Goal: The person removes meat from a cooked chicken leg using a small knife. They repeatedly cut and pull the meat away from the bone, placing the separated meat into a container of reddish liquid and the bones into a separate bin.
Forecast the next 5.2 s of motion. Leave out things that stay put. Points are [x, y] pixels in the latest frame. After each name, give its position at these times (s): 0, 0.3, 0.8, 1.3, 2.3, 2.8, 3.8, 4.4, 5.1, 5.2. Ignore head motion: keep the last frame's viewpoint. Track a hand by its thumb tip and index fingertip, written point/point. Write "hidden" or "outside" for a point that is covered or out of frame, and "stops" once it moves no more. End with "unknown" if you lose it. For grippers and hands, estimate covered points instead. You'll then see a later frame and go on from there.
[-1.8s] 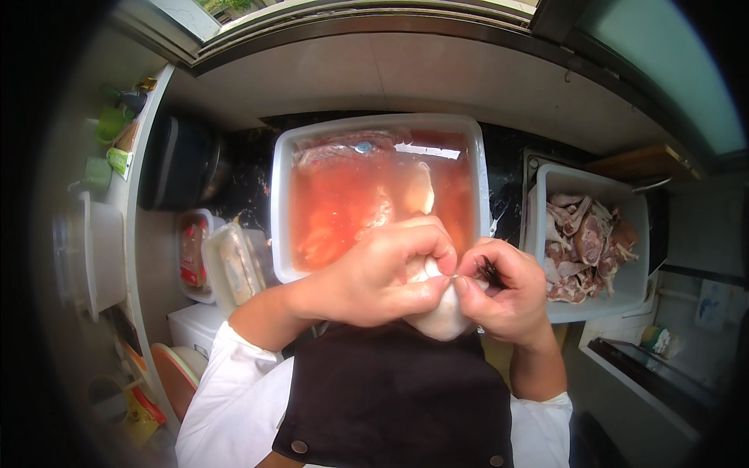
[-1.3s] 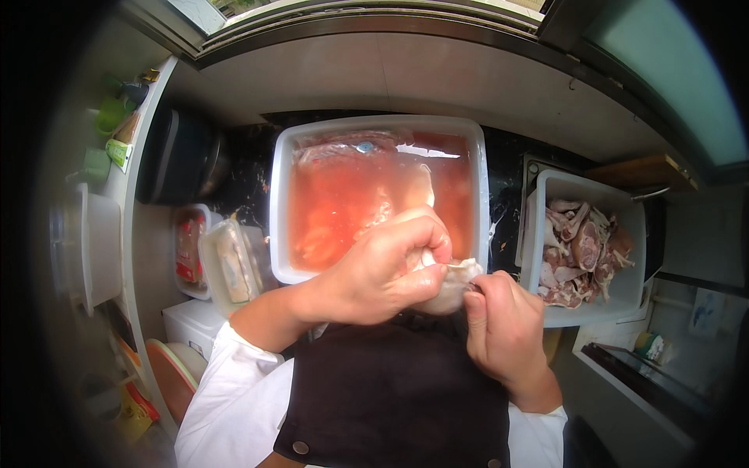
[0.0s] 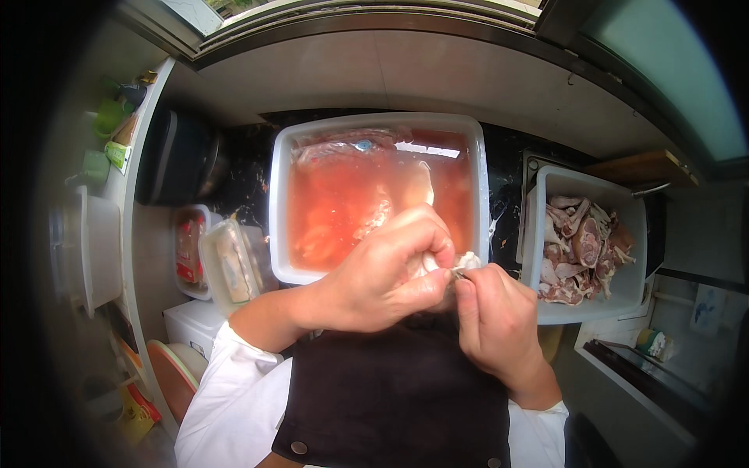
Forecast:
pale skin-on poultry leg: [440, 278] [440, 277] [437, 277] [435, 278] [439, 276] [438, 265] [434, 272] [440, 283] [436, 301] [438, 302]
small dark metal tweezers: [460, 275] [459, 275] [457, 274] [455, 269] [506, 265] [516, 277] [497, 284] [494, 283] [487, 292] [489, 293]
left hand: [442, 277]/[443, 264] [440, 277]/[441, 265] [439, 278]/[439, 265] [434, 269]/[435, 259] [438, 251]/[445, 237] [434, 280]/[444, 245] [443, 282]/[450, 267] [443, 288]/[443, 276] [435, 294]/[440, 285] [434, 296]/[440, 287]

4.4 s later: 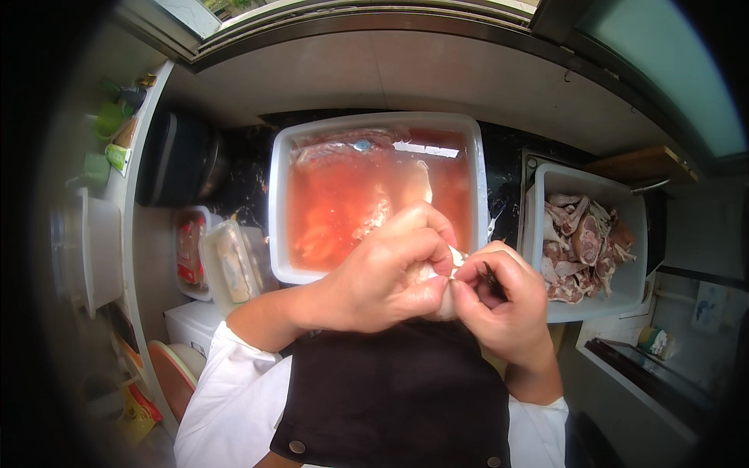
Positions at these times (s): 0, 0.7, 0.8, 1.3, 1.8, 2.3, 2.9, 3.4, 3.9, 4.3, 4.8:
pale skin-on poultry leg: [435, 281] [432, 298] [434, 299] [437, 309] [440, 311] [441, 315] [449, 275] stops
small dark metal tweezers: [490, 280] [483, 289] [485, 290] [486, 304] [488, 305] [488, 308] [471, 302] [456, 296] [457, 299] hidden hidden
left hand: [439, 285]/[439, 273] [431, 291]/[436, 282] [430, 293]/[435, 284] [436, 303]/[436, 294] [437, 304]/[440, 296] [438, 307]/[442, 300] [436, 291]/[434, 282] [437, 291]/[435, 288] [437, 296]/[437, 291] [434, 300]/[436, 296] [435, 296]/[434, 290]
right hand: [456, 282]/[464, 275] [450, 292]/[457, 282] [451, 293]/[459, 283] [449, 302]/[457, 292] [452, 305]/[459, 295] [454, 308]/[461, 300] [454, 310]/[462, 304] [456, 300]/[460, 299] [456, 303]/[461, 303] [455, 305]/[459, 307] [448, 302]/[460, 301]

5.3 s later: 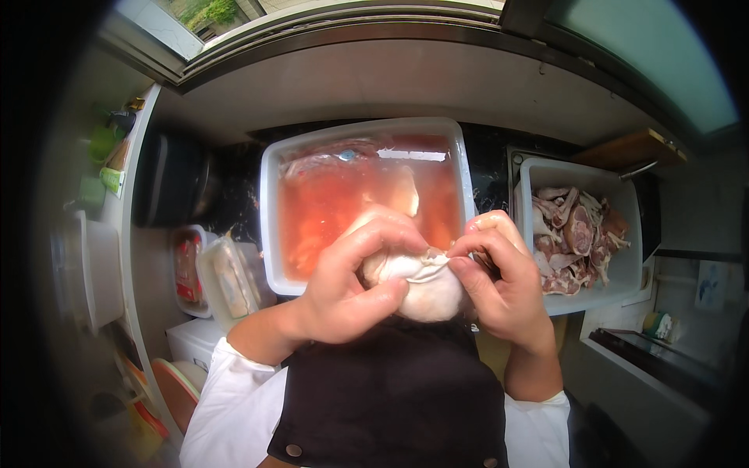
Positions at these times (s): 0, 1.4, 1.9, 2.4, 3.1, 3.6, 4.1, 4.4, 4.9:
pale skin-on poultry leg: [421, 284] [383, 252] [390, 230] [387, 229] [380, 239] [386, 239] [384, 241] [390, 243] [393, 253]
small dark metal tweezers: hidden [432, 197] [432, 186] [429, 181] [426, 215] [432, 209] [430, 212] [436, 214] [430, 219]
left hand: [398, 281]/[422, 248] [356, 223]/[365, 217] [371, 219]/[376, 203] [362, 197]/[371, 212] [366, 206]/[370, 211] [380, 225]/[377, 209] [378, 233]/[372, 221] [383, 236]/[375, 227] [384, 242]/[380, 234]
right hand: [454, 260]/[457, 249] [410, 211]/[409, 214] [400, 198]/[400, 201] [400, 191]/[401, 199] [387, 224]/[381, 210] [393, 220]/[391, 213] [389, 226]/[387, 214] [392, 227]/[390, 219] [390, 237]/[391, 226]

